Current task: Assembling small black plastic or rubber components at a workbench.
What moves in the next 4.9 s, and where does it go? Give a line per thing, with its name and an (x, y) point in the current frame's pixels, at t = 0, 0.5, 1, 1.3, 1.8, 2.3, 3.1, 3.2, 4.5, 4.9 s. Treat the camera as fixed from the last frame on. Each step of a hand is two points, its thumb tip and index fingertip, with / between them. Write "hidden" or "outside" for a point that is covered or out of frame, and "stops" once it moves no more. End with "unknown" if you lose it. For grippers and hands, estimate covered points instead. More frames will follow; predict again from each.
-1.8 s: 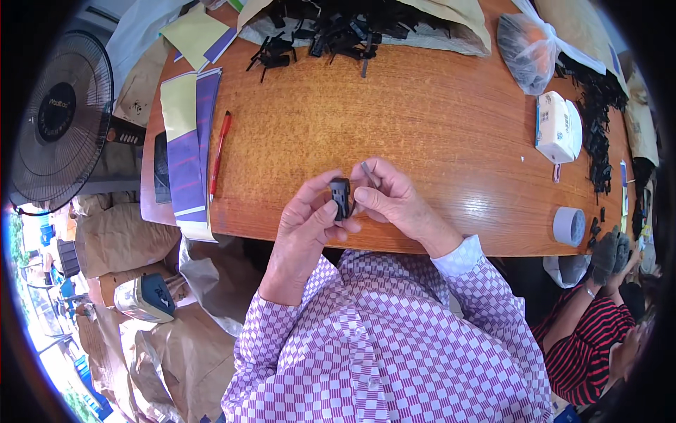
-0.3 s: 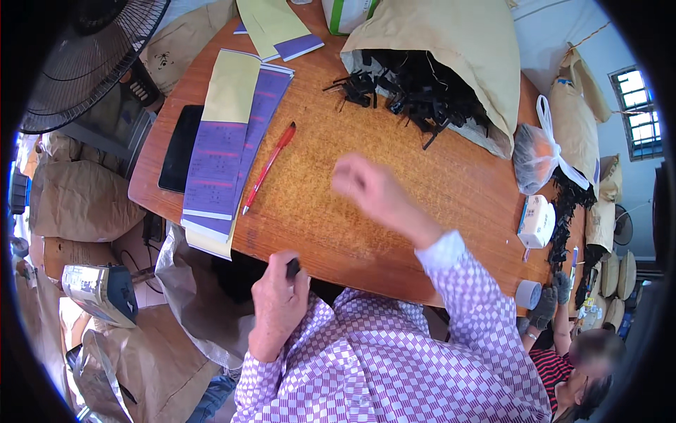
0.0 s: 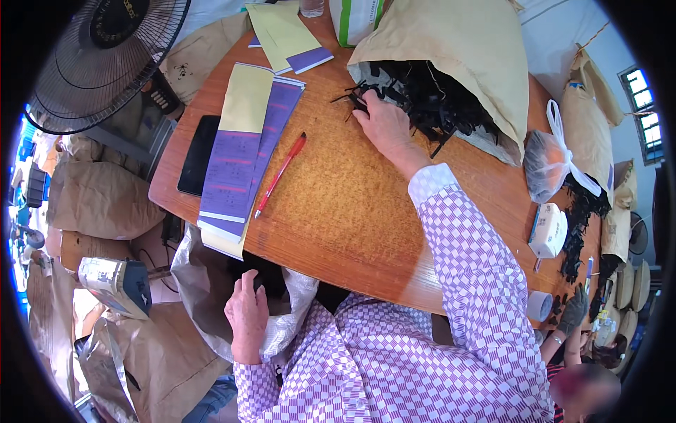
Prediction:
small metal blade tool: hidden hidden (407, 269) (381, 267) (362, 263) (398, 254) hidden hidden (441, 144) (433, 141)
black plastic component: (361, 104) (389, 245) (402, 277) (377, 266) (356, 265) (360, 258) (384, 268) (380, 265) hidden hidden
left hand: (260, 289)/(254, 274) (356, 246)/(365, 235) (393, 279)/(396, 261) (378, 275)/(369, 250) (360, 270)/(359, 253) (357, 256)/(360, 233) (377, 277)/(384, 252) (373, 274)/(379, 250) (294, 271)/(290, 251) (370, 271)/(376, 254)
right hand: (354, 112)/(367, 99) (398, 249)/(391, 229) (407, 277)/(398, 259) (388, 272)/(382, 268) (366, 268)/(363, 267) (389, 261)/(383, 254) (396, 261)/(381, 255) (394, 263)/(378, 257) (428, 143)/(429, 152) (418, 139)/(423, 144)

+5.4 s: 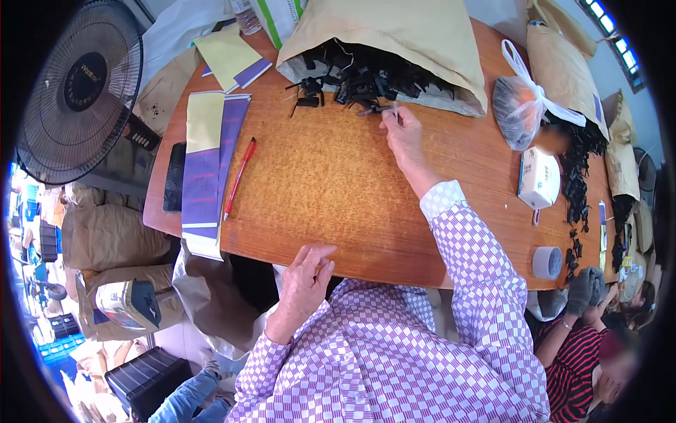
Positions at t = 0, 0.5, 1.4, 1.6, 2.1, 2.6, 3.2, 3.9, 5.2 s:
small metal blade tool: (396, 111) (386, 144) (345, 245) (338, 242) (320, 234) (332, 229) (365, 218) (320, 239) (320, 124)
black plastic component: (378, 109) (372, 128) (337, 227) (331, 231) (319, 234) (326, 232) (344, 239) (320, 236) hidden
black plastic component: (307, 102) (307, 102) (307, 102) (307, 102) (307, 102) (307, 102) (307, 102) (307, 102) (302, 126)
left hand: (328, 265)/(330, 249) (339, 241)/(335, 218) (348, 244)/(334, 210) (339, 243)/(328, 217) (323, 243)/(314, 227) (330, 236)/(323, 221) (341, 239)/(347, 215) (317, 245)/(312, 218) (258, 286)/(247, 273)
right hand: (382, 114)/(382, 118) (377, 150)/(384, 137) (358, 242)/(356, 235) (338, 235)/(341, 227) (324, 238)/(325, 237) (334, 233)/(332, 234) (358, 230)/(349, 228) (324, 235)/(313, 232) (313, 135)/(316, 122)

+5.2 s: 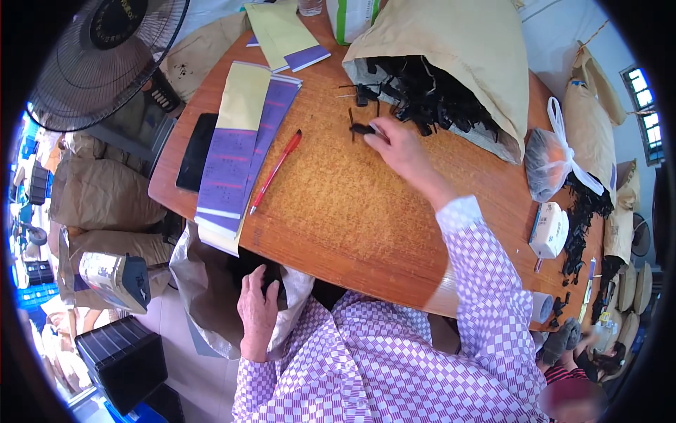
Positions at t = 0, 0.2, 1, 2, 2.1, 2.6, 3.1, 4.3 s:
small metal blade tool: (378, 131) hidden hidden (327, 279) (326, 279) (347, 269) (370, 259) hidden
black plastic component: (362, 129) (350, 216) (332, 281) (314, 279) (314, 279) (316, 279) (352, 279) (321, 254)
left hand: (272, 283)/(263, 267) (308, 269)/(314, 253) (318, 284)/(328, 265) (329, 284)/(318, 268) (328, 284)/(317, 268) (325, 278)/(316, 265) (343, 277)/(351, 251) (320, 264)/(323, 241)
right hand: (369, 140)/(373, 127) (364, 219)/(361, 201) (350, 275)/(336, 263) (333, 283)/(332, 279) (332, 282)/(332, 279) (335, 275)/(330, 269) (361, 268)/(355, 260) (328, 256)/(320, 248)

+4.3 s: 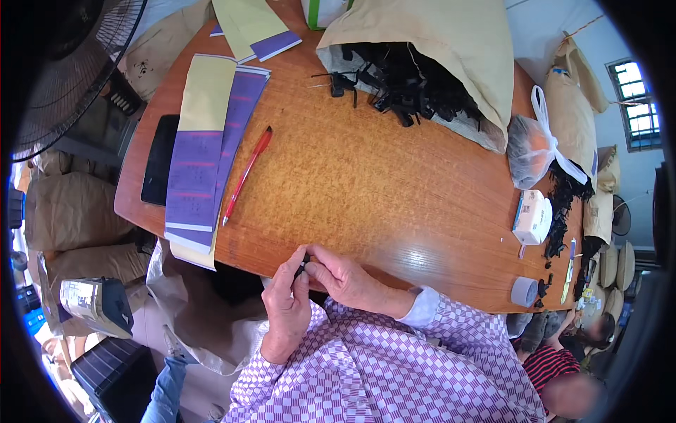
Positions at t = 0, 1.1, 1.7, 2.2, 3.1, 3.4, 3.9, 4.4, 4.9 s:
small metal blade tool: hidden hidden (358, 87) (342, 237) (329, 273) (328, 275) (344, 270) (361, 264) (342, 259)
black plastic component: (302, 265) (304, 229) hidden hidden hidden hidden hidden hidden hidden
black plastic component: hidden hidden (350, 87) (337, 246) (318, 271) (320, 274) (327, 265) (346, 284) (325, 276)
left hand: (301, 273)/(302, 250) (309, 235)/(307, 210) (255, 284)/(246, 265) (333, 287)/(300, 239) (332, 277)/(318, 263) (327, 279)/(318, 266) (337, 273)/(330, 256) (344, 284)/(350, 258) (333, 285)/(332, 258)
right hand: (309, 265)/(299, 257) (318, 228)/(311, 220) (350, 96)/(356, 91) (337, 253)/(335, 253) (335, 277)/(333, 276) (333, 279)/(334, 276) (354, 268)/(346, 264) (354, 275)/(339, 268) (329, 274)/(329, 269)

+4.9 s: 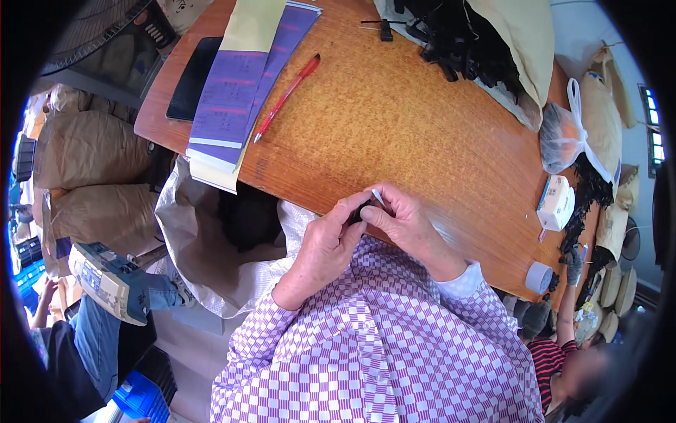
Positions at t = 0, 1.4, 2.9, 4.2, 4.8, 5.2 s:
small metal blade tool: (378, 197) hidden hidden hidden (407, 175) (422, 188)
black plastic component: hidden hidden (394, 174) (401, 173) (383, 196) (401, 200)
left hand: (363, 224)/(368, 193) (335, 217)/(341, 194) (393, 177)/(394, 154) (399, 184)/(403, 158) (379, 197)/(382, 172) (398, 215)/(409, 182)
right hand: (363, 210)/(362, 206) (369, 192)/(361, 180) (396, 207)/(398, 199) (408, 187)/(403, 170) (395, 186)/(391, 179) (410, 203)/(403, 203)

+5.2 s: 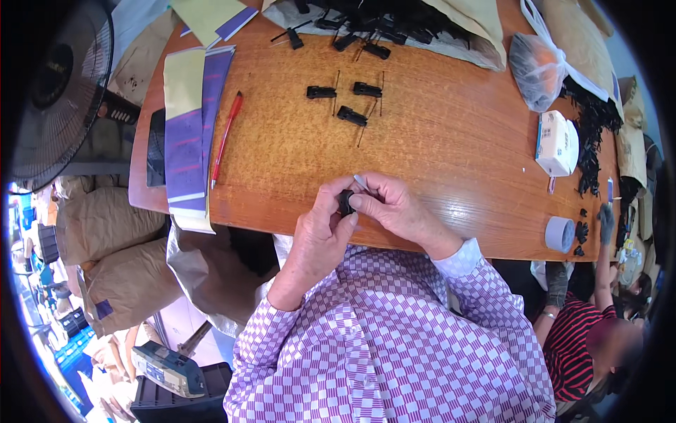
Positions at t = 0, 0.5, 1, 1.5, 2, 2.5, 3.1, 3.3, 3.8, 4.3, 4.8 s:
small metal blade tool: (361, 183) (427, 203) (413, 224) (354, 213) (366, 186) (378, 162) hidden hidden hidden (376, 169) (370, 179)
black plastic component: (345, 202) (418, 204) (404, 218) (344, 215) hidden hidden hidden hidden hidden hidden hidden
black plastic component: (367, 90) (367, 90) (367, 90) (367, 90) (365, 89) (361, 151) (372, 170) (374, 172) (338, 155) (369, 197) (365, 177)
black plastic component: (352, 115) (352, 115) (352, 115) (352, 115) (350, 117) (389, 143) stops
left hand: (350, 216)/(349, 182) (414, 217)/(419, 193) (406, 230)/(408, 213) (350, 224)/(341, 207) (255, 254)/(245, 234) (372, 174)/(351, 133) (378, 177)/(371, 159) (377, 180)/(373, 163) (345, 166)/(341, 146) (359, 195)/(370, 170) (359, 191)/(362, 163)
right hand: (351, 203)/(348, 204) (428, 210)/(421, 215) (417, 228)/(410, 231) (356, 221)/(353, 219) (369, 132)/(367, 117) (373, 170)/(369, 169) (389, 179)/(384, 170) (385, 181)/(381, 173) (373, 168)/(367, 158) (371, 187)/(366, 186) (381, 176)/(359, 171)

